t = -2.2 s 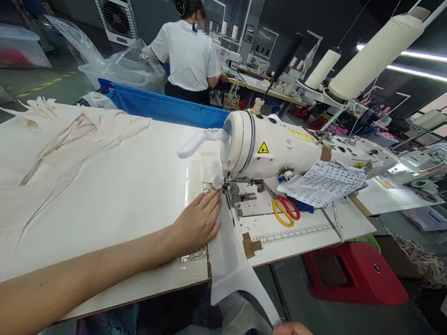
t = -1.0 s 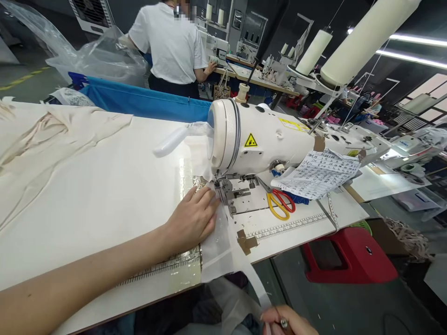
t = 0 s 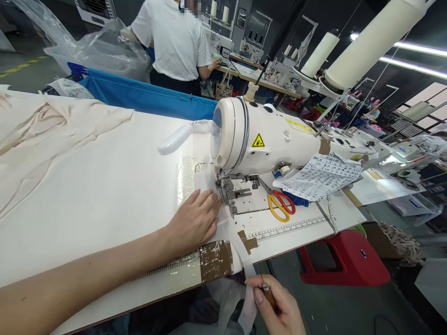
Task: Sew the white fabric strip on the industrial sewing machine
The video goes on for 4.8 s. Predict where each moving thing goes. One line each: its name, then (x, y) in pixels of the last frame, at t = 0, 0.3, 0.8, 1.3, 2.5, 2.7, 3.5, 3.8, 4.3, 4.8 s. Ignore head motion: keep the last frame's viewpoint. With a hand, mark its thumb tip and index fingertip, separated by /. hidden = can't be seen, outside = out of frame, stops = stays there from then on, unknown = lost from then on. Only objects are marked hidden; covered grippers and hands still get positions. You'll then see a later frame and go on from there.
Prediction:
white fabric strip: (225, 226) (225, 222) (225, 216) (223, 227) (222, 227) (220, 226) (210, 221) (226, 223) (219, 217) (218, 214)
wooden-handled awl: (267, 291) (260, 274) (252, 256) (247, 280) (245, 279) (244, 281) (230, 275) (240, 223) (229, 211) (226, 209)
left hand: (218, 217)/(222, 203) (218, 216)/(222, 203) (218, 210)/(219, 201) (212, 211)/(219, 198) (216, 215)/(222, 203) (216, 211)/(220, 198) (216, 191)/(214, 193) stops
right hand: (256, 284)/(246, 289) (250, 271)/(240, 270) (245, 255)/(236, 247) (239, 277)/(228, 275) (236, 271)/(225, 270) (232, 275)/(222, 272) (224, 270)/(211, 259) (244, 231)/(236, 222) (231, 221)/(227, 209) (228, 221)/(226, 210)

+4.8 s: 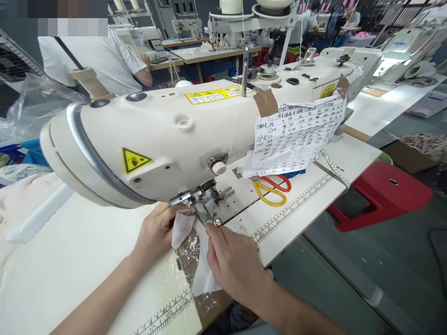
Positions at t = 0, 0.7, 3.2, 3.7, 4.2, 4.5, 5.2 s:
white fabric strip: (199, 237) (198, 239) (227, 273) (218, 276) (210, 273) (205, 275) (199, 263)
wooden-handled awl: (207, 226) (205, 223) (262, 300) (244, 283) (231, 265) (225, 258) (217, 262)
left hand: (186, 215)/(188, 213) (185, 214)/(188, 210) (185, 227)/(196, 210) (181, 225)/(194, 212) (181, 226)/(194, 214) (185, 232)/(198, 222) (191, 226)/(197, 214)
right hand: (213, 240)/(206, 228) (213, 238)/(206, 226) (248, 299)/(243, 293) (236, 289)/(227, 280) (224, 269)/(215, 262) (219, 262)/(211, 257) (210, 269)/(202, 257)

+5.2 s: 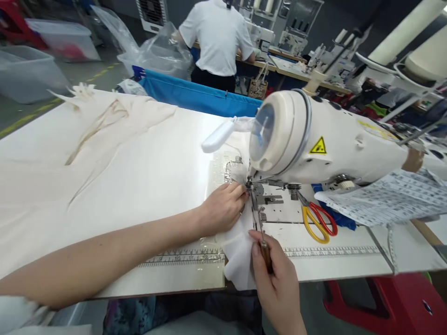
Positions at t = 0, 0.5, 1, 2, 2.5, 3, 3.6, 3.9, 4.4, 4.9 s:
white fabric strip: (239, 237) (239, 240) (239, 220) (239, 216) (238, 218) (240, 246) (242, 253) (245, 253) (247, 249) (246, 238)
wooden-handled awl: (264, 248) (263, 254) (259, 219) (253, 216) (252, 215) (261, 272) (268, 279) (267, 267) (263, 257) (259, 246)
left hand: (241, 205)/(245, 199) (240, 191)/(243, 195) (246, 190)/(243, 195) (243, 191)/(243, 191) (243, 192)/(240, 193) (244, 203)/(250, 201) (244, 215)/(250, 201) (246, 218)/(251, 202) (245, 225)/(252, 207) (244, 222)/(253, 206)
right hand: (257, 249)/(249, 235) (259, 257)/(254, 237) (262, 226)/(256, 213) (254, 225)/(254, 211) (254, 224)/(253, 212) (262, 278)/(258, 258) (275, 291)/(264, 268) (275, 279)/(263, 259) (270, 268)/(259, 251) (266, 254)/(254, 239)

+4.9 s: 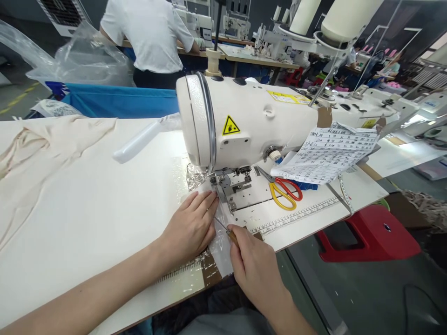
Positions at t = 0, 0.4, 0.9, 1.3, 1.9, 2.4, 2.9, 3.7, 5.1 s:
white fabric strip: (219, 233) (212, 226) (213, 223) (200, 195) (195, 187) (190, 182) (186, 175) (184, 173) (172, 159)
wooden-handled awl: (231, 235) (225, 223) (230, 233) (254, 237) (255, 238) (257, 233) (239, 244) (211, 213) (221, 240)
left hand: (213, 218)/(220, 199) (209, 205)/(214, 190) (215, 213)/(218, 197) (218, 217)/(219, 200) (216, 219)/(221, 202) (217, 221)/(221, 203) (214, 211)/(217, 194) (209, 202)/(214, 189) outside
right hand: (239, 240)/(226, 231) (231, 230)/(222, 221) (233, 239)/(223, 234) (251, 239)/(241, 236) (251, 239)/(242, 234) (255, 240)/(252, 221) (232, 236)/(222, 228) (218, 223)/(212, 213) (203, 241)/(209, 229)

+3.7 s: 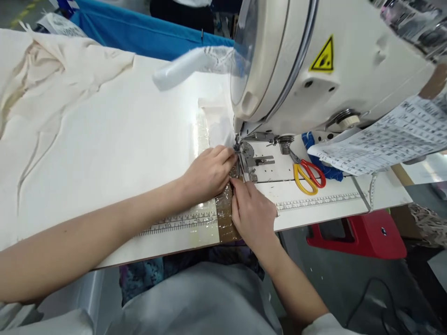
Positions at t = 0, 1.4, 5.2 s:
white fabric strip: (219, 128) (212, 102) (212, 102)
wooden-handled awl: (231, 181) (241, 207) (287, 271)
left hand: (231, 169)/(235, 158) outside/(2, 205) (235, 184)/(238, 171)
right hand: (237, 191)/(232, 181) (226, 204)/(227, 195) (278, 268)/(261, 263)

